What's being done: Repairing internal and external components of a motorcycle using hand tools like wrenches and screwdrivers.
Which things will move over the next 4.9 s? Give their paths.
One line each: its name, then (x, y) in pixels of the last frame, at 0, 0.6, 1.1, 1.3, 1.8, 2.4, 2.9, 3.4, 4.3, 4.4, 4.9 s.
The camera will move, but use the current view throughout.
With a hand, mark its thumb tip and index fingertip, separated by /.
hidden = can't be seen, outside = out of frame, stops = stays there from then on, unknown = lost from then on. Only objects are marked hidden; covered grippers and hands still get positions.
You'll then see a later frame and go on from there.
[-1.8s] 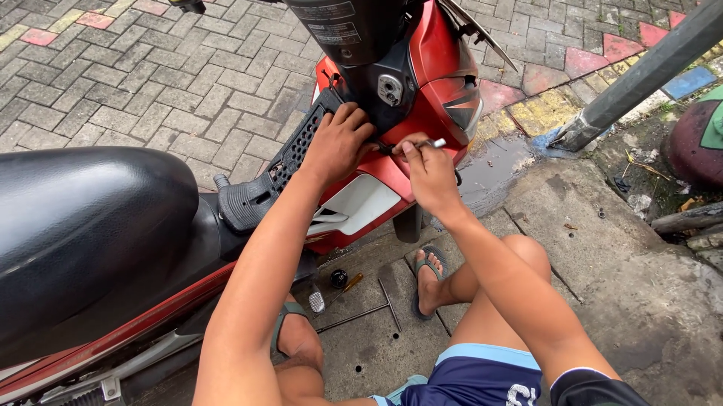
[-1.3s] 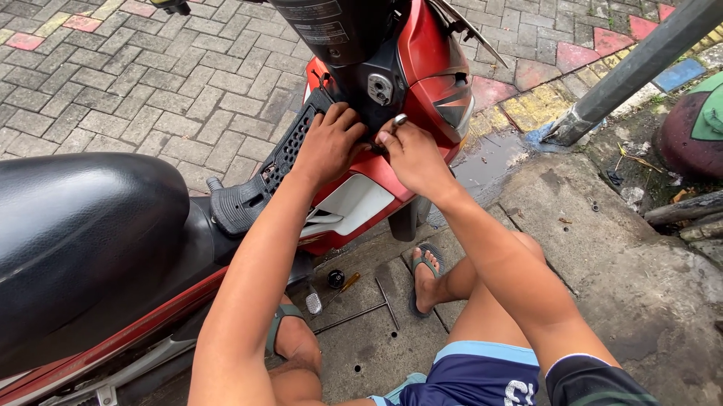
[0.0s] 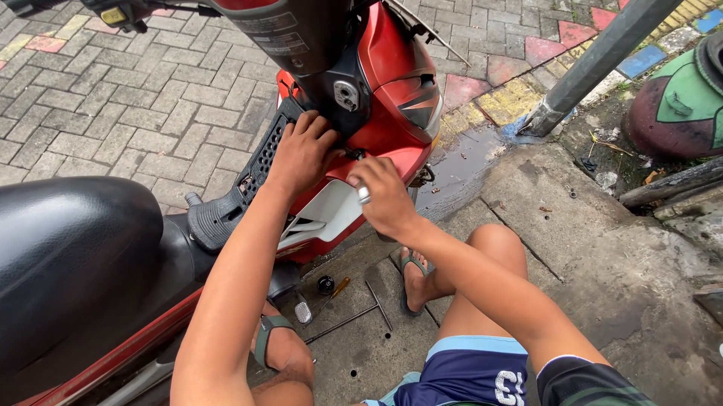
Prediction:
silver offset ring wrench: (360, 178) (359, 133) (369, 139) (383, 150) (386, 144) (356, 143) (331, 189) (367, 185) (388, 145) (388, 142) (375, 137)
right hand: (357, 174)/(352, 180) (355, 135)/(355, 146) (359, 142)/(358, 152) (372, 151)/(370, 151) (372, 148)/(370, 151) (349, 146)/(359, 155) (334, 182)/(339, 188) (356, 181)/(360, 183) (373, 147)/(371, 156) (374, 144)/(371, 153) (359, 141)/(364, 151)

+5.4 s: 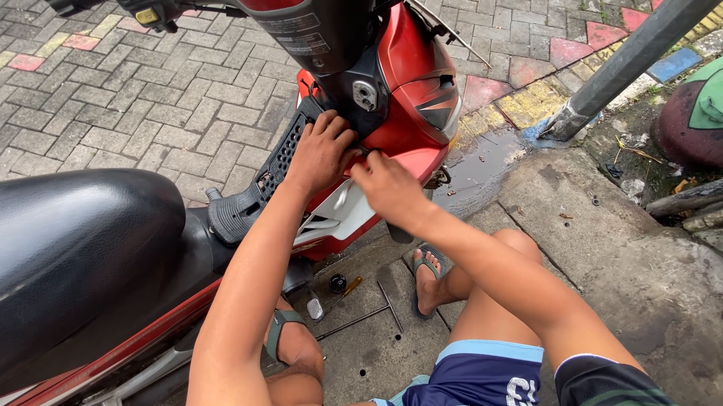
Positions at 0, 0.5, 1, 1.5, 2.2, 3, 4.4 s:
silver offset ring wrench: (354, 178) (395, 172) (401, 144) (392, 136) (351, 183) (353, 193) (394, 149)
right hand: (366, 174)/(363, 176) (387, 173)/(381, 172) (388, 151)/(382, 153) (384, 141)/(382, 145) (362, 176)/(362, 176) (363, 180)/(363, 182) (382, 149)/(384, 155)

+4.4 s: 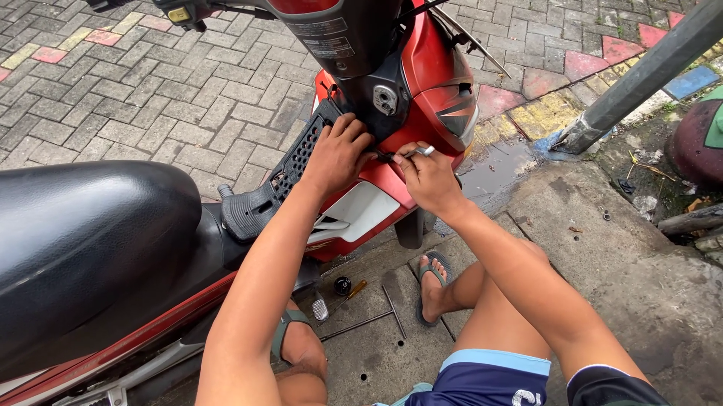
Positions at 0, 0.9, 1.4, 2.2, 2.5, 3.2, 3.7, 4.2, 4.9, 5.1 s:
silver offset ring wrench: (409, 155) (369, 169) (380, 191) (412, 151) (408, 148) (395, 143) (359, 193) (417, 178) (410, 154) (399, 143)
right hand: (397, 154)/(399, 160) (378, 168)/(383, 167) (377, 183)/(385, 181) (400, 154)/(399, 158) (394, 151)/(396, 155) (387, 153)/(394, 154) (372, 178)/(376, 184) (403, 171)/(398, 166) (396, 158)/(399, 166) (393, 153)/(394, 157)

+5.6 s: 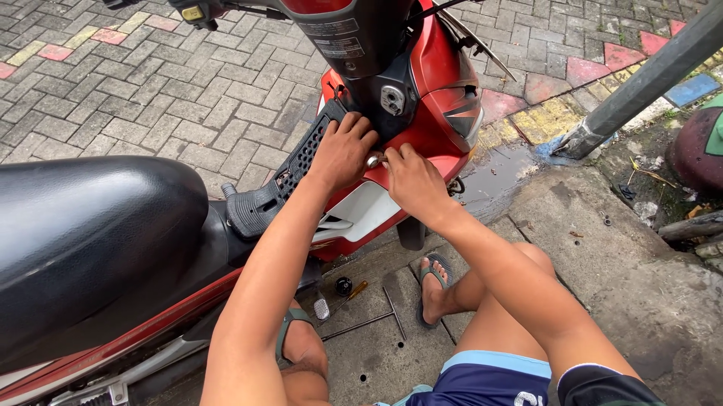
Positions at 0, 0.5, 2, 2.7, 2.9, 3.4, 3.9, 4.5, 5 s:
silver offset ring wrench: (381, 159) (375, 193) (422, 151) (428, 146) (429, 145) (424, 146) (429, 152) (429, 147) (395, 168)
left hand: (380, 154)/(369, 144) (380, 154)/(371, 143) (381, 154)/(373, 142) (387, 151)/(379, 138) (386, 150)/(381, 136) (385, 153)/(378, 138) (395, 161)/(377, 139) (389, 161)/(375, 138) (384, 161)/(375, 140)
right hand: (390, 165)/(392, 163) (389, 180)/(390, 180) (406, 154)/(403, 154) (410, 154)/(409, 154) (411, 152)/(411, 155) (406, 155)/(407, 155) (410, 154)/(408, 156) (413, 152)/(408, 153) (397, 167)/(396, 164)

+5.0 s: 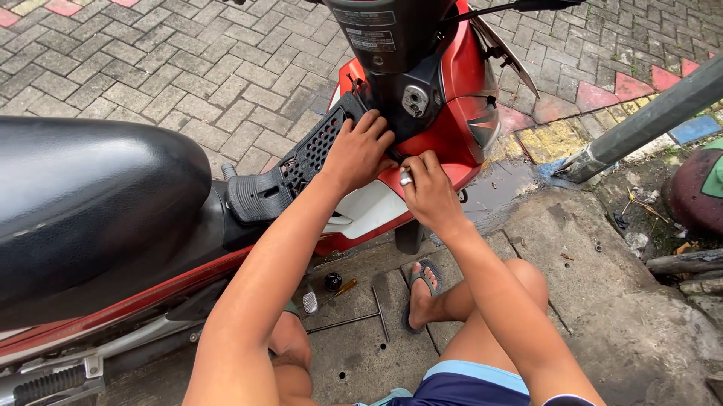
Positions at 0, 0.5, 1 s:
silver offset ring wrench: (404, 171) (439, 163) (439, 160)
right hand: (407, 171)/(406, 167) (424, 160)/(422, 158) (419, 159)/(418, 160)

